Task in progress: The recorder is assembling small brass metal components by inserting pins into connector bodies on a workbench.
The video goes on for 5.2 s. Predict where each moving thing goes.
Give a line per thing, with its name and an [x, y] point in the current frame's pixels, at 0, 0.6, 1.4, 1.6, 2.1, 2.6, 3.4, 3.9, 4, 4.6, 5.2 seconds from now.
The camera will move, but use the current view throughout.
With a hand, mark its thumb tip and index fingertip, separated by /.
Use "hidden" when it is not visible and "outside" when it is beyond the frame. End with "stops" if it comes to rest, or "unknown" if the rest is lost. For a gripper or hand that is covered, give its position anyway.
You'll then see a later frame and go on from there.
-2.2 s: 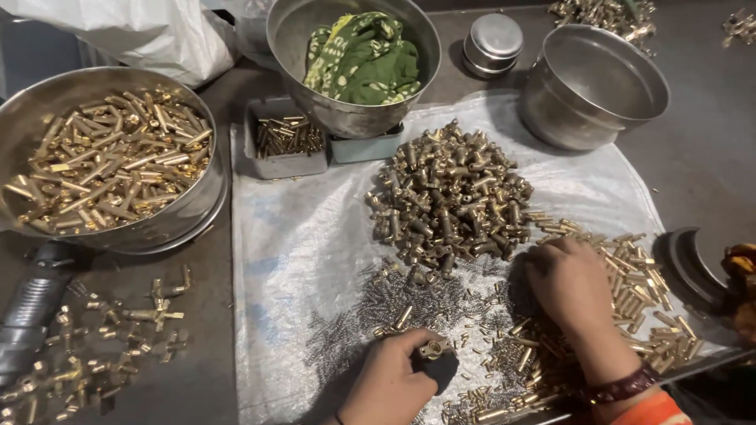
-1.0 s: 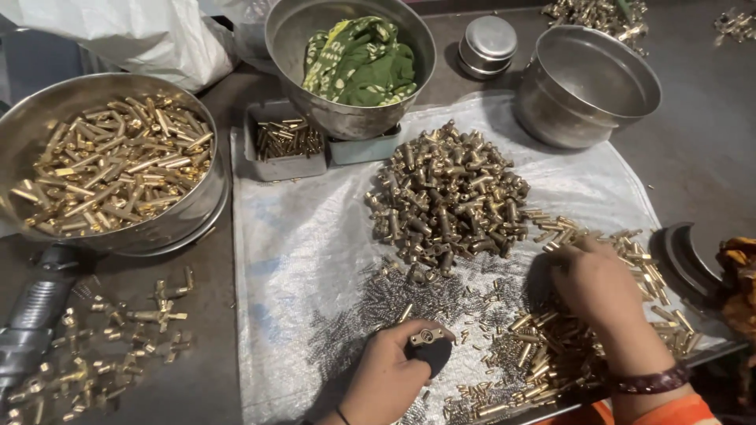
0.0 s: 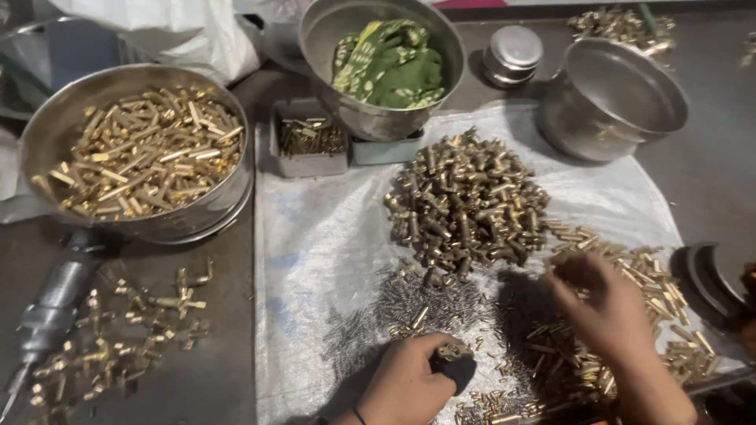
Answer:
brass connector body: [451, 352] [455, 359] [423, 371] [429, 359] [428, 348] [429, 358] [426, 389] hidden hidden hidden hidden
brass connector body: hidden hidden hidden hidden hidden hidden hidden hidden hidden [412, 317] [427, 340]
left hand: [452, 377]/[465, 354] [453, 378]/[457, 355] [435, 345]/[454, 353] [437, 323]/[448, 354] [422, 333]/[444, 349] [427, 326]/[439, 342] [432, 350]/[437, 353] [434, 327]/[444, 367] [434, 323]/[448, 363] [428, 340]/[433, 324] [440, 366]/[439, 343]
right hand: [550, 284]/[554, 272] [474, 335]/[475, 335] [506, 324]/[501, 311] [488, 351]/[477, 328] [486, 341]/[484, 319] [453, 369]/[451, 351] [457, 380]/[460, 367] [525, 234]/[528, 221] [531, 234]/[535, 209] [526, 256]/[531, 230] [506, 312]/[503, 294]

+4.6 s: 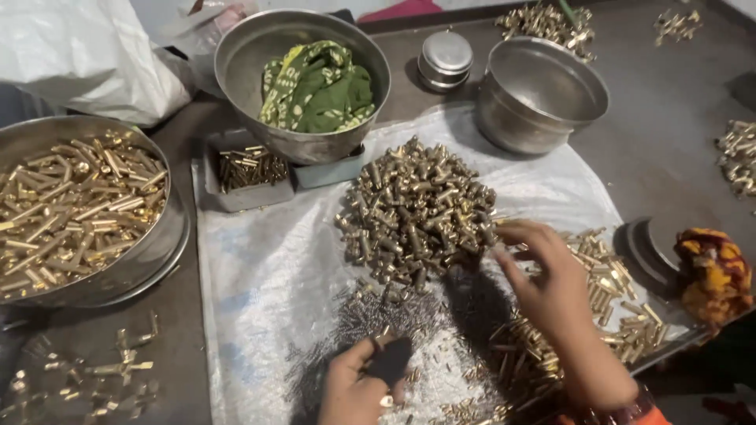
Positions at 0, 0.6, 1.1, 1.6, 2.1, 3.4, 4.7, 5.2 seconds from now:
brass connector body: [383, 341] [400, 363] [402, 401] [403, 372] [399, 379] hidden [383, 401] [385, 391]
left hand: [400, 363]/[405, 345] [414, 388]/[412, 363] [414, 411]/[414, 375] [413, 391]/[417, 361] [402, 399]/[423, 364] [422, 399]/[427, 403] [389, 352]/[406, 381] [378, 343]/[397, 341]
right hand: [482, 266]/[483, 240] [470, 325]/[465, 307] [443, 395]/[428, 366] [513, 252]/[507, 236] [435, 365]/[423, 336] [446, 382]/[436, 352] [510, 307]/[508, 293] [428, 372]/[426, 362]

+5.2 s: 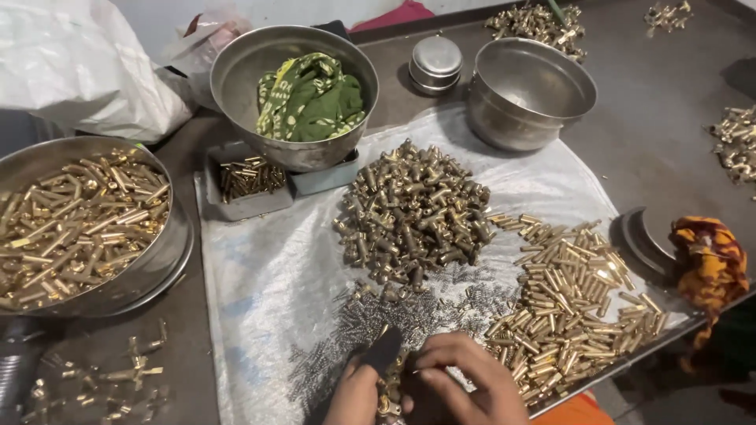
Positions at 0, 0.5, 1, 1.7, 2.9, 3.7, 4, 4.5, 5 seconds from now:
brass connector body: [391, 392] [396, 396] [390, 395] [392, 395] [400, 400] [396, 402] [398, 405] outside [401, 420]
left hand: [383, 344]/[402, 342] [390, 353]/[414, 357] [385, 360]/[404, 352] [392, 358]/[410, 369] [401, 355]/[418, 359] [394, 358]/[410, 370] [397, 365]/[416, 373] [407, 384]/[425, 391] [415, 374]/[430, 386]
right hand: [432, 371]/[430, 361] [418, 374]/[420, 364] [415, 384]/[423, 364] [421, 385]/[424, 374] [420, 394]/[429, 370] [427, 387]/[425, 371] [428, 390]/[429, 376] [428, 409]/[437, 396] [431, 404]/[437, 391]

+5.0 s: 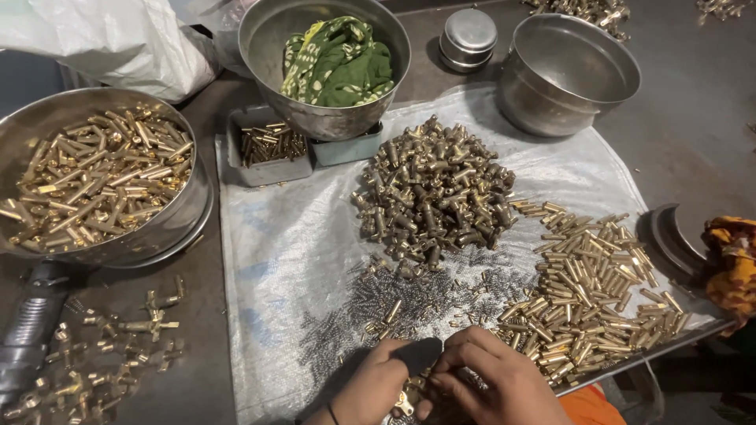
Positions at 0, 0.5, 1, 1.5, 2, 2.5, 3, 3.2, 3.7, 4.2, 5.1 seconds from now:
brass connector body: hidden hidden hidden [464, 295] [404, 355] [407, 387] [428, 373] [410, 359] [143, 281] [230, 257] [462, 324]
left hand: [425, 353]/[438, 365] [414, 356]/[432, 369] [187, 339]/[167, 308] [380, 350]/[386, 266] [419, 382]/[417, 355] [430, 396]/[433, 371] [437, 391]/[437, 363] [433, 383]/[431, 363] [171, 307]/[188, 258] [247, 282]/[273, 247] [477, 337]/[475, 328]
right hand: [440, 382]/[447, 370] [429, 380]/[438, 366] [505, 246]/[515, 218] [486, 284]/[481, 279] [500, 256]/[501, 246] [512, 247]/[514, 231] [447, 370]/[441, 357] [442, 369]/[426, 356] [414, 325]/[402, 316] [458, 291]/[441, 265] [480, 318]/[474, 307]

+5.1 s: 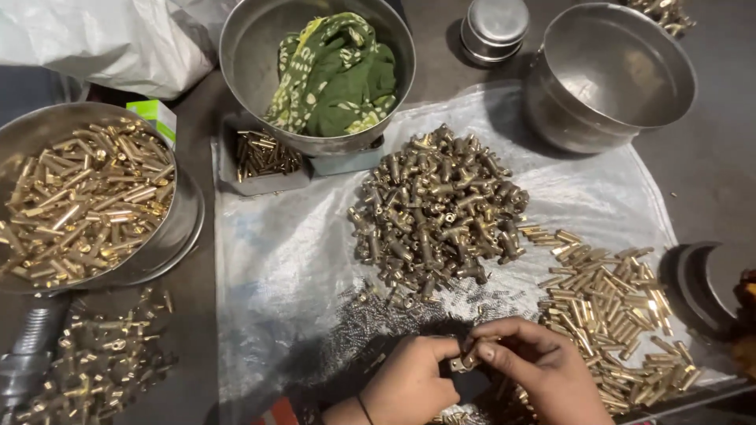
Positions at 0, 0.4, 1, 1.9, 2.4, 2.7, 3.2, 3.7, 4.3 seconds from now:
brass connector body: [464, 361] [473, 413] [430, 407] [436, 363] [444, 385] hidden hidden hidden hidden
left hand: [479, 381]/[479, 367] outside [439, 376]/[455, 396] [418, 357]/[445, 360] [447, 357]/[459, 378] [455, 342]/[455, 371] [438, 342]/[450, 325] [463, 382]/[453, 355] [454, 399]/[472, 367]
right hand: [486, 352]/[482, 336] [502, 401]/[493, 384] [498, 353]/[490, 333] [472, 373]/[465, 359] [467, 379]/[473, 368] [513, 259]/[521, 243] [524, 326]/[513, 294] [505, 361]/[499, 337] [573, 279]/[564, 262]

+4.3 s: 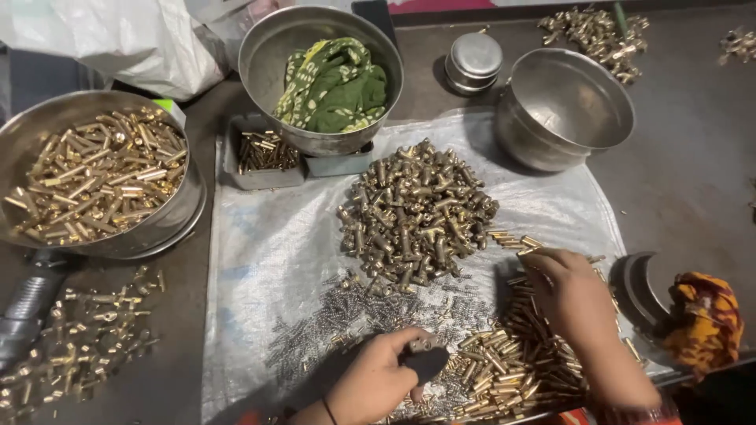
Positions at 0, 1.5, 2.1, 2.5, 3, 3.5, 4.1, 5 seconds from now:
brass connector body: [423, 345] hidden [397, 344] [406, 370] hidden hidden hidden hidden
brass connector body: hidden hidden hidden hidden hidden hidden [419, 329] [411, 356]
left hand: [423, 375]/[439, 347] [417, 367]/[427, 375] [394, 310]/[411, 344] [404, 346]/[421, 349] [418, 344]/[429, 353] [414, 334]/[424, 352] [422, 358]/[431, 334] [424, 372]/[427, 354]
right hand: [528, 273]/[521, 259] [481, 269]/[477, 257] [454, 317]/[452, 304] [425, 364]/[431, 350] [442, 285]/[452, 268] [472, 295]/[479, 277] [451, 309]/[452, 296] [431, 356]/[429, 344]

